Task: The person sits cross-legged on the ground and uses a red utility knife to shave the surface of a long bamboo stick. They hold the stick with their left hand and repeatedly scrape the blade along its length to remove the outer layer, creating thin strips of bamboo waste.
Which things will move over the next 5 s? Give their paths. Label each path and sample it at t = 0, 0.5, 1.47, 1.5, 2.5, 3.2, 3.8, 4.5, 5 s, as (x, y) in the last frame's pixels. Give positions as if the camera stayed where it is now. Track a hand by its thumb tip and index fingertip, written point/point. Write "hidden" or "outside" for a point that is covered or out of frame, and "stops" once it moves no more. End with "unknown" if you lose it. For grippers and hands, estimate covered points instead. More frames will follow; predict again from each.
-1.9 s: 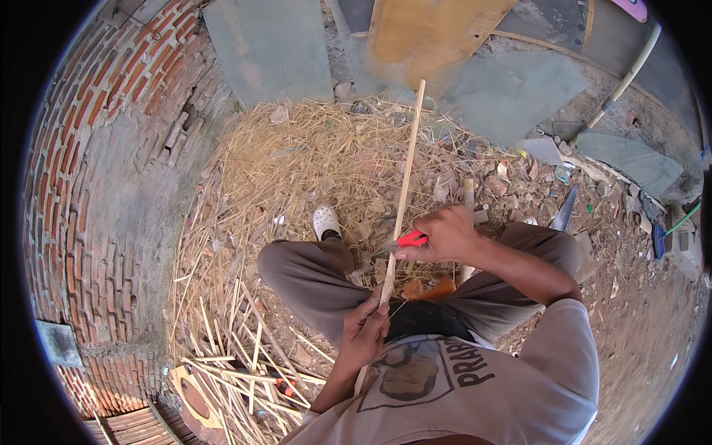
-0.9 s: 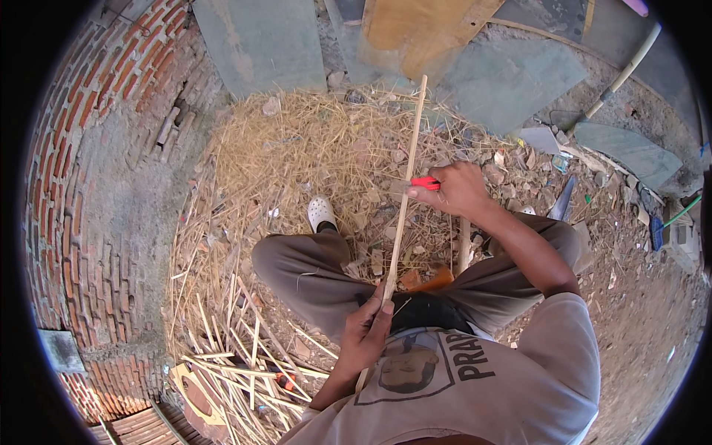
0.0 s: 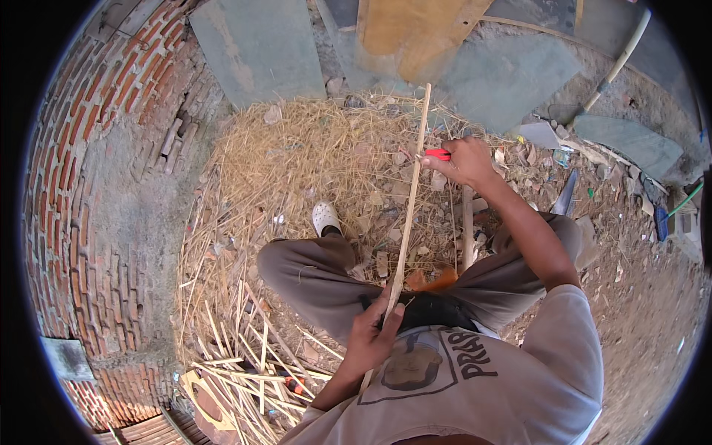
long bamboo stick: (406, 236) (415, 244) (400, 217) (402, 217) (392, 226) (423, 220) (404, 212) (404, 229) (398, 222)
red utility knife: (436, 154) (456, 124) (416, 218) (416, 219) (406, 216) (447, 172) (423, 184) (486, 112) (426, 181)
left hand: (400, 308)/(398, 284) (403, 325)/(401, 297) (391, 272)/(399, 259) (395, 274)/(399, 258) (389, 296)/(380, 272) (406, 302)/(399, 277) (395, 298)/(386, 264) (391, 325)/(388, 299) (389, 291)/(391, 269)
right hand: (421, 166)/(450, 161) (441, 124)/(468, 134) (405, 235)/(433, 216) (406, 236)/(434, 217) (398, 229)/(430, 212) (430, 188)/(461, 187) (414, 190)/(443, 180) (475, 110)/(492, 133) (408, 209)/(440, 195)

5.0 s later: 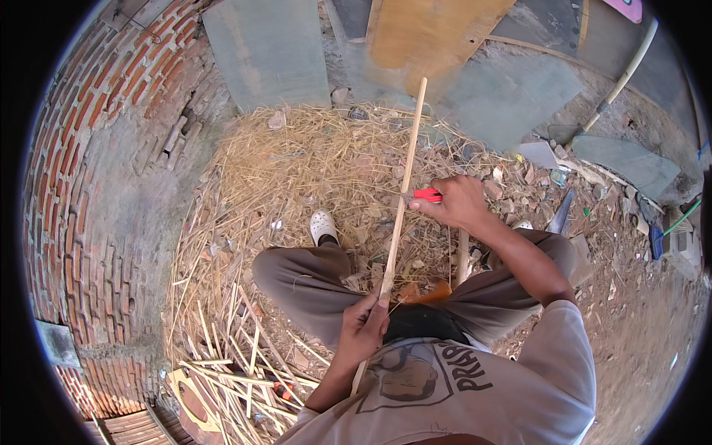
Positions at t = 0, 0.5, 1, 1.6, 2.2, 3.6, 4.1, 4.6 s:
long bamboo stick: (396, 234) (402, 229) (430, 253) (404, 234) (409, 243) (397, 240) (394, 232) (401, 233)
red utility knife: (425, 196) (425, 197) (494, 121) (440, 178) (435, 189) (439, 183) (415, 219) (431, 178)
left hand: (384, 300)/(386, 279) (394, 303)/(391, 278) (404, 340)/(406, 313) (387, 313)/(391, 289) (393, 324)/(392, 299) (378, 317)/(384, 295) (378, 293)/(393, 283) (392, 302)/(396, 283)
right hand: (406, 222)/(437, 210) (412, 213)/(445, 199) (485, 113)/(501, 138) (422, 195)/(453, 190) (419, 204)/(451, 199) (426, 189)/(451, 189) (402, 240)/(432, 224) (415, 192)/(443, 183)

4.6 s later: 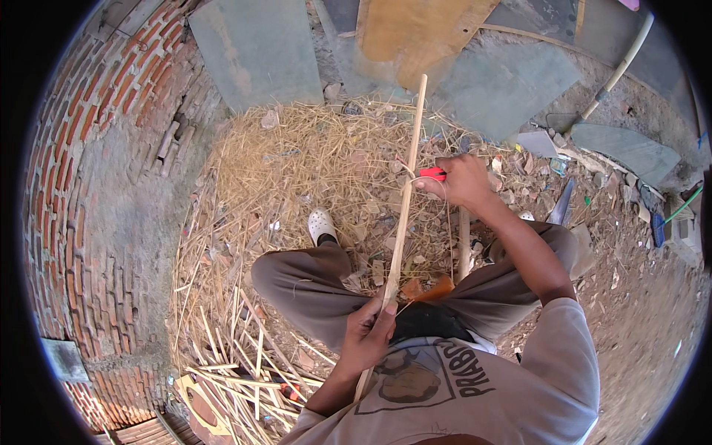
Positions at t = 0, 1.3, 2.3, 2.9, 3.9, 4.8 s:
long bamboo stick: (400, 234) (397, 233) (385, 229) (419, 242) (395, 224) (394, 231)
red utility knife: (429, 174) (424, 185) (407, 216) (468, 119) (410, 231) (415, 221)
left hand: (393, 305)/(397, 285) (381, 295)/(396, 282) (376, 290)/(392, 278) (395, 325)/(409, 311) (373, 274)/(393, 278) (376, 284)/(395, 293)
right hand: (413, 189)/(442, 178) (406, 203)/(438, 195) (395, 228)/(428, 209) (453, 118)/(477, 131) (398, 247)/(429, 223) (400, 244)/(431, 221)

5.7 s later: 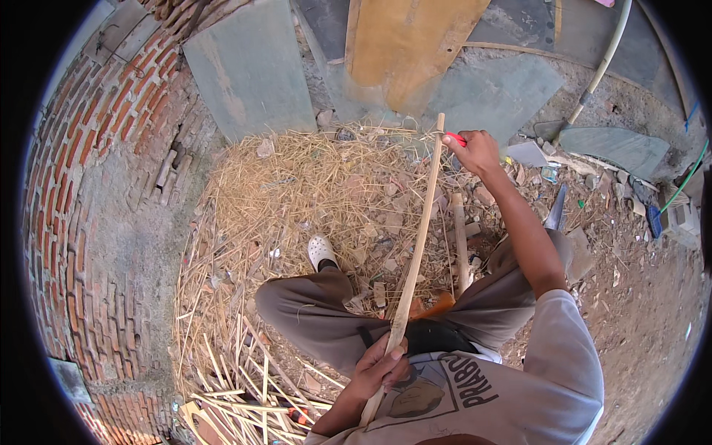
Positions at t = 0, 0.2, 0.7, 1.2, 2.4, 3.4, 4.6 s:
long bamboo stick: (415, 265) (444, 269) (388, 252) (390, 255) (380, 255) (405, 258) (410, 265)
red utility knife: (456, 139) (481, 118) (407, 247) (412, 244) (404, 254) (430, 188) (482, 128)
left hand: (396, 347)/(404, 353) (400, 361)/(408, 369) (385, 310)/(397, 315) (390, 318)/(396, 318) (382, 318)/(392, 309) (403, 329)/(408, 313) (402, 361)/(409, 346)
right hand: (443, 137)/(464, 148) (469, 115)/(484, 140) (397, 261)/(426, 241) (400, 266)/(429, 242) (395, 273)/(420, 251) (415, 203)/(442, 192) (467, 119)/(481, 143)

